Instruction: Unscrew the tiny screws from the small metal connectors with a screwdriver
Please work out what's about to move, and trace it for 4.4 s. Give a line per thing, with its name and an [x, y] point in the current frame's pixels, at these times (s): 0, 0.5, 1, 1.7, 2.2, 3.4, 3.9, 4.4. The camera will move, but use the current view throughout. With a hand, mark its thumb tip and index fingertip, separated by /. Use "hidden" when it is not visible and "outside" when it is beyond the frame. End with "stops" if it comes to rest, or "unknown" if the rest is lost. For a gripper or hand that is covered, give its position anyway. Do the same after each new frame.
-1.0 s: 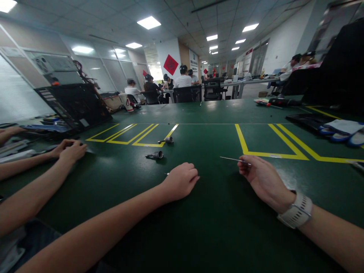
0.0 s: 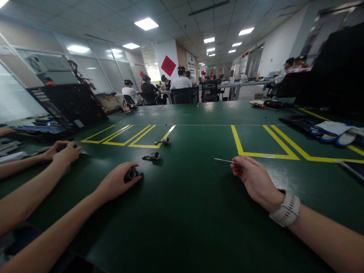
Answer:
cylindrical metal connector: [130, 175] [130, 174] [167, 189] [227, 207] [199, 168] [209, 185] [208, 190] [208, 190]
thin purple-handled screwdriver: [232, 162] [233, 161] [233, 162] [238, 163] [244, 184] [242, 211] [240, 226] [258, 203]
left hand: [141, 177]/[139, 168] [136, 178]/[137, 166] [170, 195]/[171, 182] [233, 223]/[232, 206] [208, 178]/[206, 168] [211, 193]/[216, 176] [212, 190]/[216, 182] [211, 190]/[216, 183]
right hand: [234, 158]/[234, 159] [236, 157]/[235, 160] [236, 158]/[236, 160] [233, 160]/[235, 163] [238, 169]/[242, 185] [233, 210]/[233, 222] [226, 223]/[227, 236] [248, 191]/[250, 209]

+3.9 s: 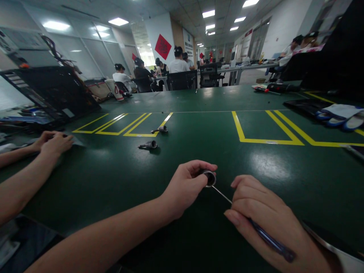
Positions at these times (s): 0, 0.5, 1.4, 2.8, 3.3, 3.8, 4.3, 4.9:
cylindrical metal connector: [209, 178] [208, 179] [208, 177] [205, 175] [206, 173] [206, 171] [210, 178] [207, 178]
thin purple-handled screwdriver: [246, 217] [267, 192] [245, 183] [255, 184] [245, 182] [255, 212] [245, 206] [244, 206]
left hand: [212, 179]/[217, 171] [211, 178]/[217, 172] [212, 181]/[215, 166] [207, 175]/[212, 165] [209, 178]/[209, 164] [207, 174]/[206, 163] [212, 178]/[214, 170] [208, 174]/[213, 169]
right hand: [230, 214]/[230, 228] [256, 180]/[257, 198] [230, 170]/[239, 190] [244, 169]/[246, 189] [231, 169]/[241, 191] [247, 205]/[246, 220] [234, 205]/[234, 216] [232, 205]/[230, 217]

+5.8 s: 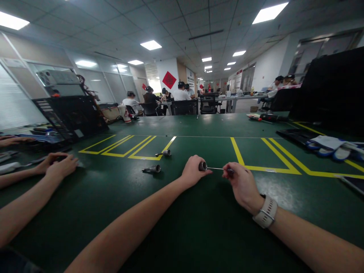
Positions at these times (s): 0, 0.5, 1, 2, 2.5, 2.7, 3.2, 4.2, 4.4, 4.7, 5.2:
cylindrical metal connector: [202, 166] [202, 168] [203, 170] stops
thin purple-handled screwdriver: [223, 170] [222, 176] [220, 176] [220, 174] [219, 175] [220, 174] [219, 177] [222, 175] stops
left hand: [212, 173]/[205, 166] [210, 170]/[205, 170] [207, 170]/[205, 171] [207, 172]/[206, 173] [206, 173]/[206, 173] [208, 173]/[206, 173] [205, 174]/[207, 174] [207, 174]/[207, 174] stops
right hand: [228, 163]/[225, 168] [218, 172]/[216, 179] [218, 172]/[215, 179] [223, 169]/[221, 173] [221, 171]/[219, 177] [224, 168]/[223, 172] [220, 173]/[217, 180] [225, 170]/[223, 174] stops

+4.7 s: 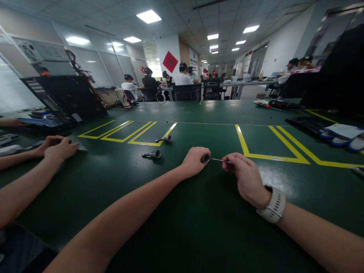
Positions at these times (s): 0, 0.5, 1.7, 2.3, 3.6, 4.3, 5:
right hand: [227, 156]/[224, 160] [229, 156]/[226, 160] [232, 155]/[230, 160] [221, 162]/[219, 170] [227, 154]/[224, 158] [227, 154]/[224, 158] [225, 155]/[222, 159]

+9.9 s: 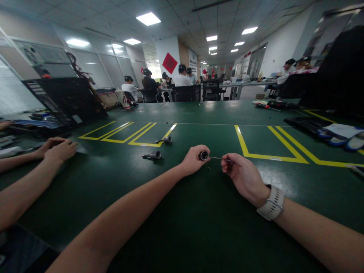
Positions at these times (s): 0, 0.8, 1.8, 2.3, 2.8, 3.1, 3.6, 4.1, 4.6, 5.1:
right hand: [227, 153]/[225, 158] [228, 153]/[226, 158] [227, 158]/[226, 163] [229, 156]/[225, 161] [220, 161]/[217, 167] [219, 163]/[216, 167] [221, 159]/[218, 165] [225, 154]/[222, 158] stops

